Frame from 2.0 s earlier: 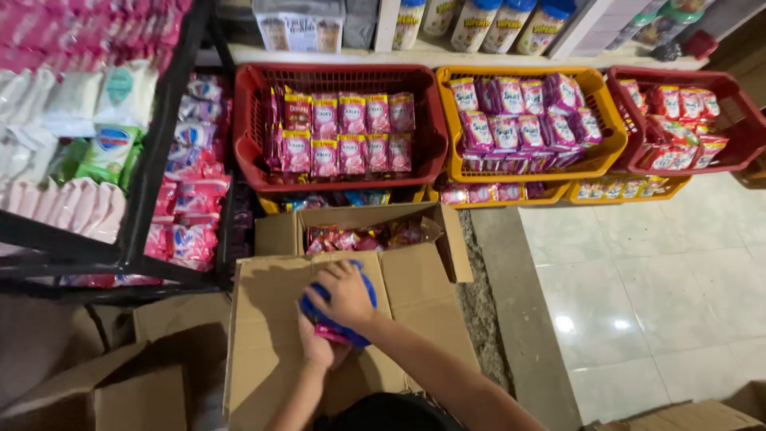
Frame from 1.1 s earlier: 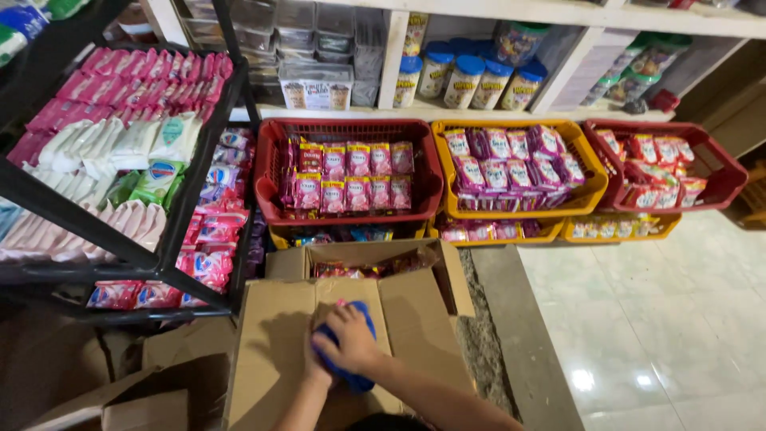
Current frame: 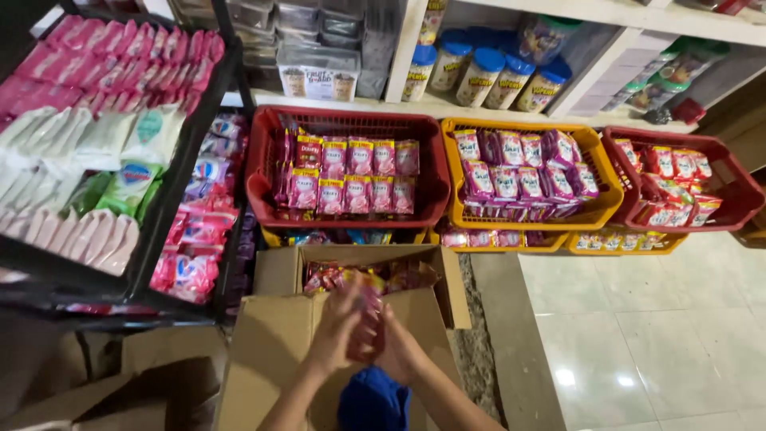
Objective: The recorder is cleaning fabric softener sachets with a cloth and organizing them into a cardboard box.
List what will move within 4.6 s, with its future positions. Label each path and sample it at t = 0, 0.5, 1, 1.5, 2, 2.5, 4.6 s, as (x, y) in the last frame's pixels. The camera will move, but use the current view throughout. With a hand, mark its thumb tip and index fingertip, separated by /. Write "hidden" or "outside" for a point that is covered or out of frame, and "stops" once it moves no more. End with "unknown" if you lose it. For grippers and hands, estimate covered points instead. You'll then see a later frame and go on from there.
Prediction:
pink Downy sachet: (365, 318) (327, 202) (316, 137) (305, 98) (312, 107) (246, 133) (246, 133)
left hand: (369, 317)/(365, 282) (325, 274)/(327, 252) (308, 189)/(306, 176) (296, 155)/(295, 139) (296, 155)/(289, 135) (351, 293)/(360, 282) (176, 309)/(226, 282)
right hand: (388, 306)/(357, 306) (352, 259)/(343, 236) (357, 208)/(357, 208) (324, 162)/(326, 165) (322, 157)/(327, 156) (392, 278)/(386, 279) (312, 335)/(302, 300)

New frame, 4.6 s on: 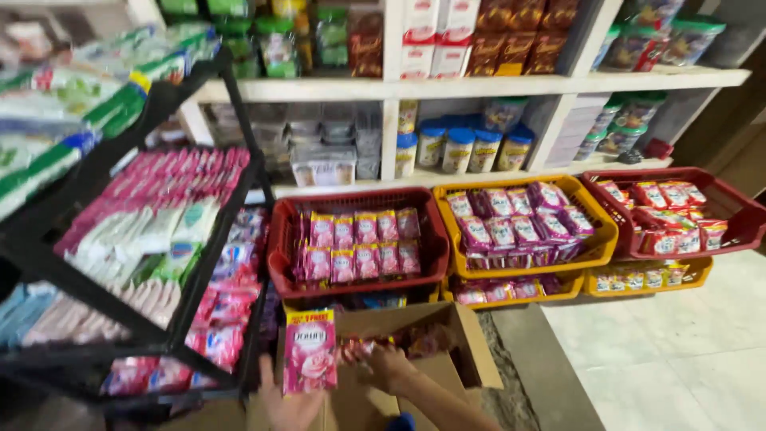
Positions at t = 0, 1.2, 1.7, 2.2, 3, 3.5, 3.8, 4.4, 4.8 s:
blue cloth: (402, 423) (357, 402) (356, 405) (393, 415) (399, 416) (357, 407) (352, 420) (354, 405) (353, 426)
pink Downy sachet: (310, 351) (341, 393) (348, 390) (350, 391) (342, 392) (339, 416) (342, 400) (342, 423) (343, 406)
left hand: (267, 356)/(304, 333) (307, 397)/(337, 389) (307, 396)/(336, 388) (336, 369)/(353, 380) (293, 374)/(346, 356) (312, 387)/(351, 371) (310, 388)/(351, 378) (314, 388)/(357, 383) (314, 389)/(356, 382)
right hand: (365, 384)/(354, 354) (319, 412)/(323, 400) (320, 413)/(325, 400) (366, 369)/(370, 375) (369, 375)/(367, 380) (335, 408)/(335, 394) (324, 427)/(326, 415) (328, 408)/(329, 396) outside/(322, 428)

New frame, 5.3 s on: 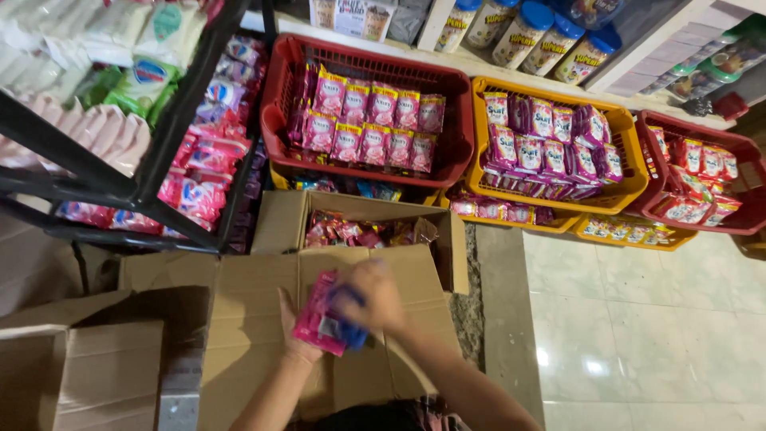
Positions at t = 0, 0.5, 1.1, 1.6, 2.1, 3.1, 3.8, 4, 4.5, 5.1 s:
blue cloth: (349, 315) (338, 336) (338, 320) (385, 309) (371, 316) (347, 316) (351, 296) (344, 315) (381, 300) hidden
pink Downy sachet: (322, 314) (323, 306) (317, 321) (339, 320) (331, 299) (338, 277) (335, 299) (345, 281) (323, 272) (438, 191)
left hand: (280, 288)/(334, 277) (277, 290)/(333, 273) (288, 290)/(337, 287) (296, 283)/(354, 286) (287, 282)/(343, 277) (289, 281)/(327, 278) (295, 278)/(338, 278) (293, 282)/(329, 288) (312, 286)/(320, 271) (415, 211)/(419, 189)
right hand: (338, 301)/(339, 291) (307, 351)/(308, 336) (306, 320)/(306, 307) (354, 291)/(337, 267) (350, 289)/(344, 281) (310, 316)/(316, 306) (330, 270)/(340, 262) (311, 326)/(313, 314) (388, 258)/(383, 266) (449, 194)/(446, 194)

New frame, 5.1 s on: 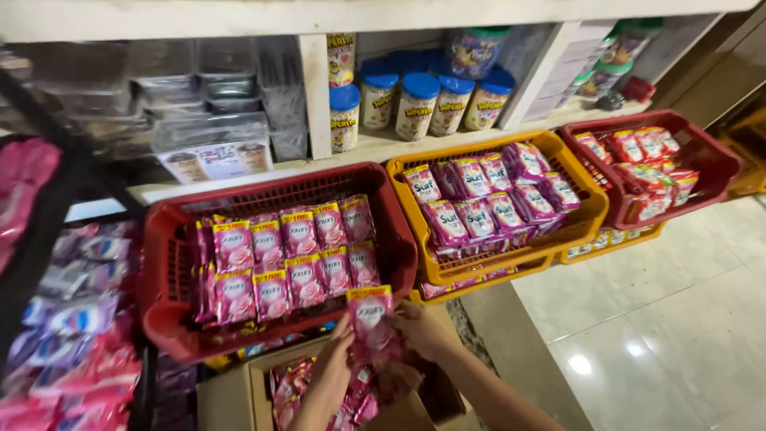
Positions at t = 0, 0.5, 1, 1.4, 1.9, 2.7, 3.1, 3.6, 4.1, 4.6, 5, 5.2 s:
pink Downy sachet: (373, 324) (370, 259) (371, 254) (368, 257) (358, 252) stops
pink Downy sachet: hidden hidden hidden hidden hidden (375, 363) (351, 346) outside outside outside outside outside
left hand: (359, 352)/(355, 323) (357, 277)/(350, 251) (354, 287)/(351, 259) (364, 283)/(348, 264) (371, 305)/(371, 290) (383, 371)/(368, 351) (346, 340)/(359, 347) (192, 428)/(277, 403) outside outside outside outside
right hand: (389, 318)/(386, 318) (378, 258)/(383, 256) (382, 252)/(388, 247) (380, 257)/(381, 246) (385, 278)/(385, 260) (386, 352)/(380, 345) (361, 329)/(359, 326) unknown

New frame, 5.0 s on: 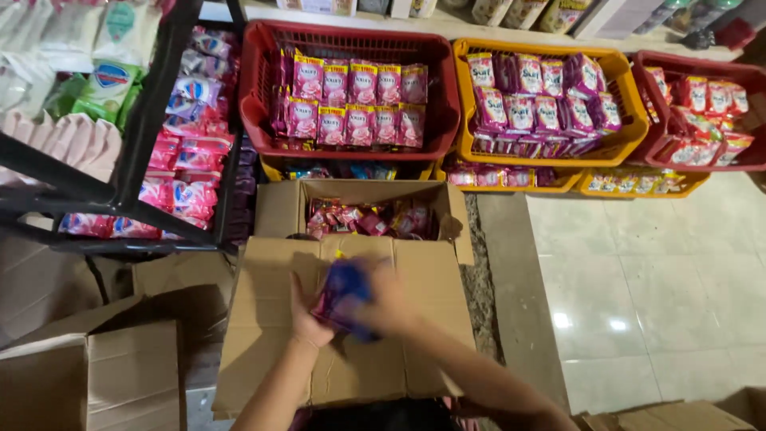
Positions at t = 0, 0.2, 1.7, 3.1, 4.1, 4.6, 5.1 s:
blue cloth: (351, 297) (351, 274) (376, 305) (335, 271) (353, 268) (348, 253) (347, 257)
pink Downy sachet: (332, 295) (338, 301) (349, 272) (324, 296) (332, 288) (335, 289) (330, 294)
left hand: (293, 273)/(337, 268) (294, 274)/(337, 269) (333, 266)/(347, 246) (278, 275)/(331, 264) (276, 271)/(330, 264) (282, 269)/(329, 264) (280, 277)/(337, 269)
right hand: (339, 304)/(344, 268) (328, 278)/(331, 268) (356, 283)/(352, 287) (305, 270)/(309, 256) (331, 259)/(335, 251) (321, 249)/(327, 238) (318, 248)/(324, 237)

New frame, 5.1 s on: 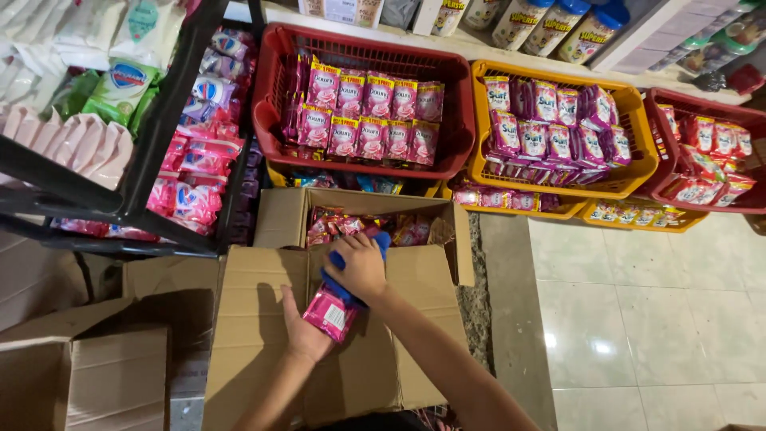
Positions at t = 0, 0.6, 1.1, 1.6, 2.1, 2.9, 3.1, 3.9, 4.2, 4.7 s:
blue cloth: (354, 271) (361, 276) (352, 271) (355, 274) (380, 323) (357, 318) (363, 300) (387, 317) hidden hidden
pink Downy sachet: (333, 306) (328, 301) (330, 305) (331, 306) (356, 282) (336, 297) (332, 309) (334, 254) (376, 200) (405, 148)
left hand: (283, 286)/(341, 281) (272, 287)/(333, 273) (277, 288)/(338, 279) (288, 282)/(339, 279) (349, 298)/(349, 252) (299, 281)/(348, 265) (297, 276)/(350, 275) (318, 253)/(331, 243) (365, 198)/(372, 200) (393, 148)/(391, 131)
right hand: (326, 260)/(333, 249) (335, 271)/(343, 263) (325, 259)/(335, 249) (323, 273)/(329, 264) (366, 290)/(361, 285) (311, 331)/(317, 310) (325, 279)/(333, 272) (366, 263)/(356, 258) (396, 200)/(389, 196) (413, 153)/(417, 158)

